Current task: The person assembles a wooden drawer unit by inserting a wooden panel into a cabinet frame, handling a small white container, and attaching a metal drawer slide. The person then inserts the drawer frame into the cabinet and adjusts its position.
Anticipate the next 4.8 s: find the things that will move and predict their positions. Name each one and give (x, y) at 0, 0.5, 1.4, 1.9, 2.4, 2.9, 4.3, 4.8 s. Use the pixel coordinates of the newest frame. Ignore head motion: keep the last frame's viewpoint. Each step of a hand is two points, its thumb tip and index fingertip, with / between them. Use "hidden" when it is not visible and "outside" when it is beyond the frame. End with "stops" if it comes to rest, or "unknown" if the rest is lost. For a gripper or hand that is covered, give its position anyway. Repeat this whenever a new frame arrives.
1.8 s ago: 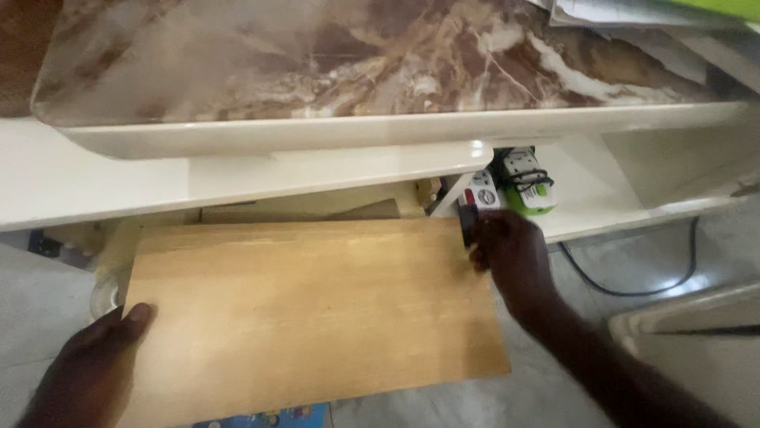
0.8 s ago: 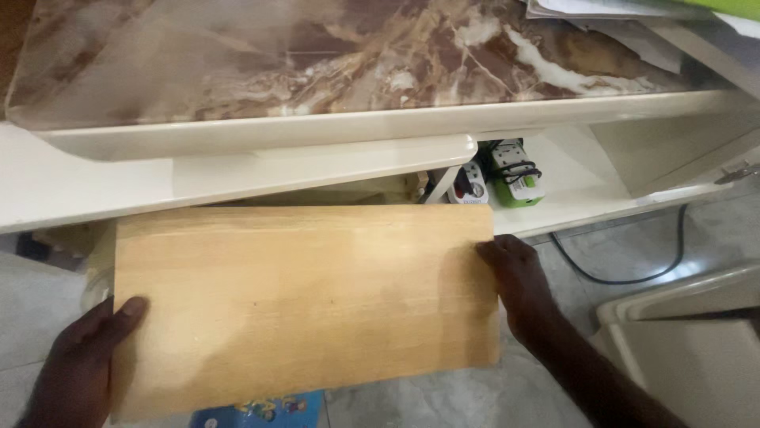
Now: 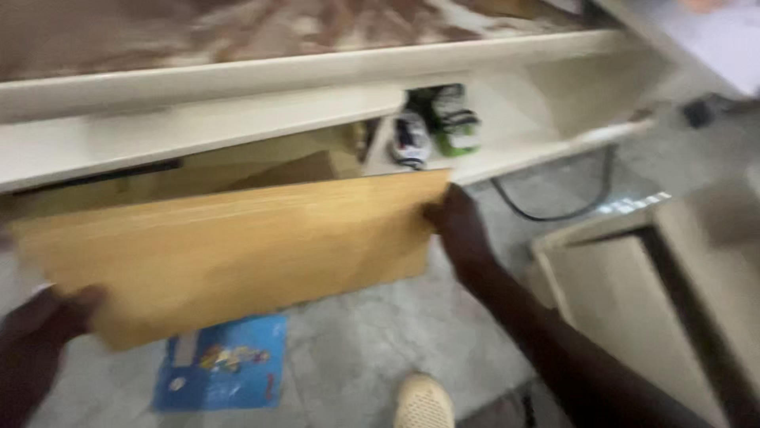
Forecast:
light wooden panel: (249, 256) (240, 242) (284, 258) (279, 264) (215, 282) (215, 282) (215, 282) (222, 286)
left hand: (105, 291)/(114, 293) (66, 284)/(82, 296) (122, 291)/(99, 299) (109, 281)/(78, 287) outside outside (66, 320)/(33, 292) (77, 298)/(63, 293)
right hand: (425, 211)/(420, 204) (419, 207)/(426, 202) (412, 217)/(421, 214) (410, 218)/(417, 197) (429, 141)/(446, 61) (434, 176)/(430, 125) (433, 228)/(436, 198) (411, 218)/(418, 209)

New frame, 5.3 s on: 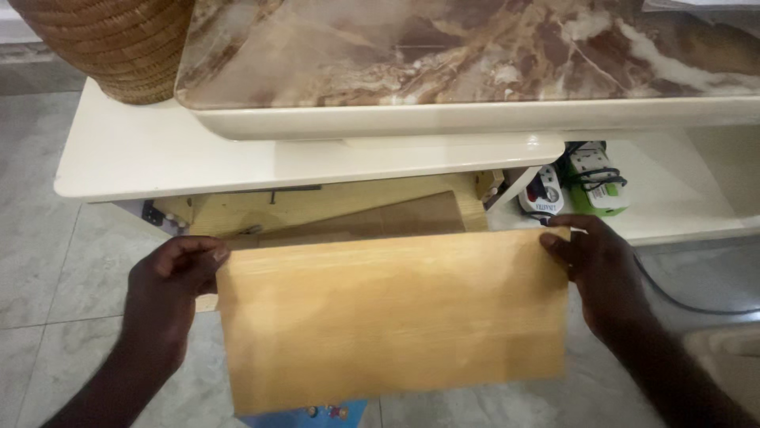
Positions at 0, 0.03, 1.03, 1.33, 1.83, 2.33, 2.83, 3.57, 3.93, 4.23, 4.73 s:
light wooden panel: (394, 316) (399, 319) (390, 294) (463, 266) (592, 228) (649, 215) (623, 204) (606, 215) stops
flattened brown cardboard box: (362, 222) (362, 222) (362, 222) (362, 222) (362, 222) (362, 222) (362, 222) (362, 222) (362, 222) (362, 222) (308, 264)
left hand: (221, 254)/(225, 253) (222, 252)/(227, 252) (211, 241)/(230, 255) (252, 257)/(263, 265) (434, 265)/(429, 233) (545, 209)/(526, 219) (549, 208)/(526, 218) (474, 220)/(468, 218) (320, 244)/(332, 244) (260, 244)/(278, 244) (251, 259)/(245, 256)
right hand: (548, 241)/(551, 232) (549, 238)/(553, 230) (561, 242)/(551, 247) (636, 217)/(627, 213) (671, 139)/(688, 96) (720, 134)/(749, 70) (725, 213)/outside (665, 234)/(687, 208) (458, 266)/(456, 243) (427, 249)/(427, 234) (442, 241)/(456, 207)

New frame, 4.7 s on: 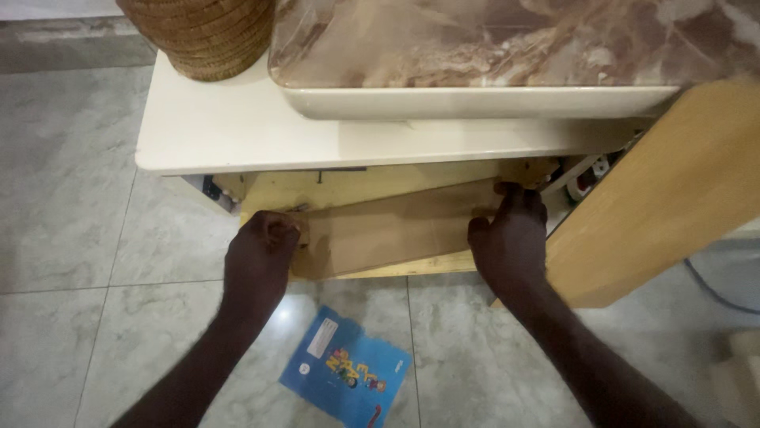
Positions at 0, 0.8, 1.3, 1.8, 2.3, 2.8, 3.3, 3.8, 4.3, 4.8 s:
white tape roll in round clear dispenser: hidden (242, 235) (248, 234) (243, 238) (271, 227) (394, 203) (558, 101) outside outside outside
flattened brown cardboard box: (386, 232) (380, 230) (375, 230) (371, 235) (480, 162) stops
left hand: (294, 230)/(287, 228) (238, 234)/(232, 218) (258, 237)/(217, 208) (238, 234)/(216, 230) (268, 224)/(238, 216) (380, 196)/(350, 177) (492, 66)/outside outside (529, 86)/(515, 24) (394, 222)/(385, 210)
right hand: (482, 220)/(499, 187) (468, 222)/(492, 183) (443, 236)/(461, 189) (443, 232)/(459, 188) (401, 232)/(407, 206) (421, 202)/(425, 173) (637, 43)/(609, 54) outside outside (457, 186)/(438, 184)

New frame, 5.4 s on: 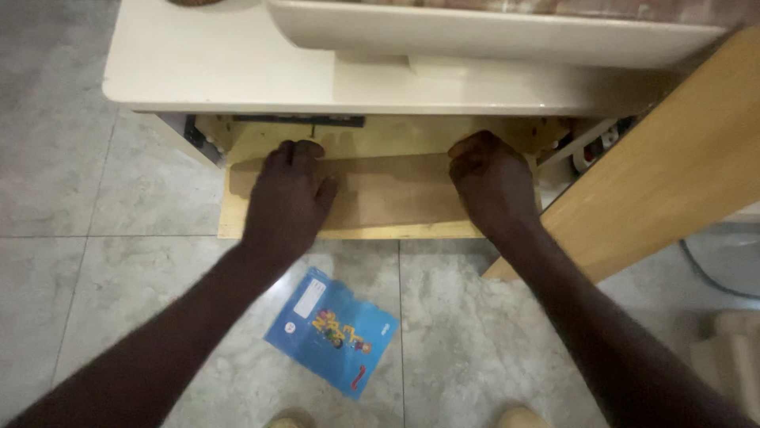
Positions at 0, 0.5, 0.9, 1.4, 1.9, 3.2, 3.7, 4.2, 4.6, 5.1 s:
flattened brown cardboard box: (380, 190) (376, 185) (369, 186) (373, 186) (382, 211) outside outside outside stops
left hand: (330, 180)/(316, 153) (330, 198)/(317, 155) (324, 182)/(306, 164) (328, 177)/(316, 177) (343, 189)/(335, 195) outside outside outside (198, 14)/outside (282, 164)/(285, 155)
right hand: (454, 163)/(454, 155) (445, 208)/(442, 149) (447, 181)/(464, 119) (459, 156)/(455, 161) (455, 194)/(442, 188) outside outside outside (619, 46)/(619, 67) (414, 163)/(414, 161)

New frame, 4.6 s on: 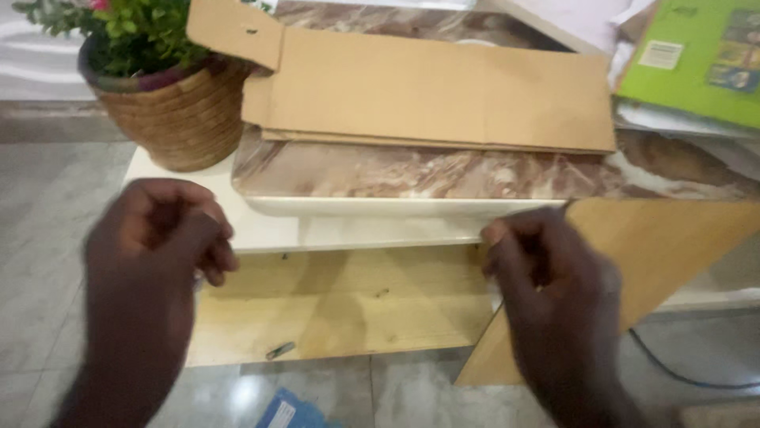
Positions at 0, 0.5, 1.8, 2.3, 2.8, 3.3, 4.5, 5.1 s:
black metal drawer slide: hidden hidden (312, 303) (338, 307) (347, 311) (347, 302) (355, 297) (365, 289)
small silver metal clip: (280, 351) (280, 351) (280, 351) (280, 351) (280, 351) (288, 353) (331, 305) hidden
dark screw: (285, 257) (285, 257) (285, 257) (285, 257) (285, 257) (285, 257) (338, 308) hidden
left hand: (212, 221)/(206, 209) (267, 301)/(270, 292) (272, 314)/(270, 296) (292, 338)/(296, 295) (284, 315)/(277, 308) (297, 354)/(291, 344) (340, 316)/(334, 301) (372, 314)/(377, 298)
right hand: (492, 232)/(499, 241) (378, 294)/(379, 290) (358, 309)/(350, 300) (401, 311)/(388, 304) (394, 316)/(394, 313) (385, 324)/(390, 328) (374, 325)/(376, 319) (368, 300)/(370, 323)

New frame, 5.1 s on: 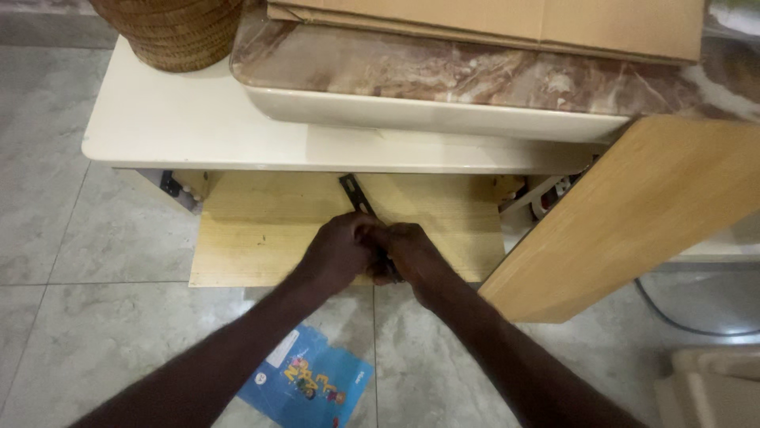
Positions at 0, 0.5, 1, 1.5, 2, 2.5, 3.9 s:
black metal drawer slide: (368, 220) (374, 221) (379, 222) (407, 208) (412, 207) (404, 221) (471, 120)
small silver metal clip: hidden hidden (376, 250) (406, 246) (417, 244) hidden hidden
small shiny metal fitting: (383, 222) (383, 222) (383, 222) (388, 212) (394, 222) hidden (625, 136)
left hand: (373, 248)/(378, 232) (377, 245)/(376, 231) (363, 237)/(367, 217) (381, 226)/(385, 210) (382, 227)/(391, 212) (393, 240)/(391, 215) (436, 110)/(435, 123)
right hand: (369, 232)/(371, 256) (380, 227)/(370, 244) (384, 229)/(372, 241) (397, 228)/(399, 227) (405, 227)/(401, 227) (407, 259)/(405, 257) (555, 161)/(523, 155)

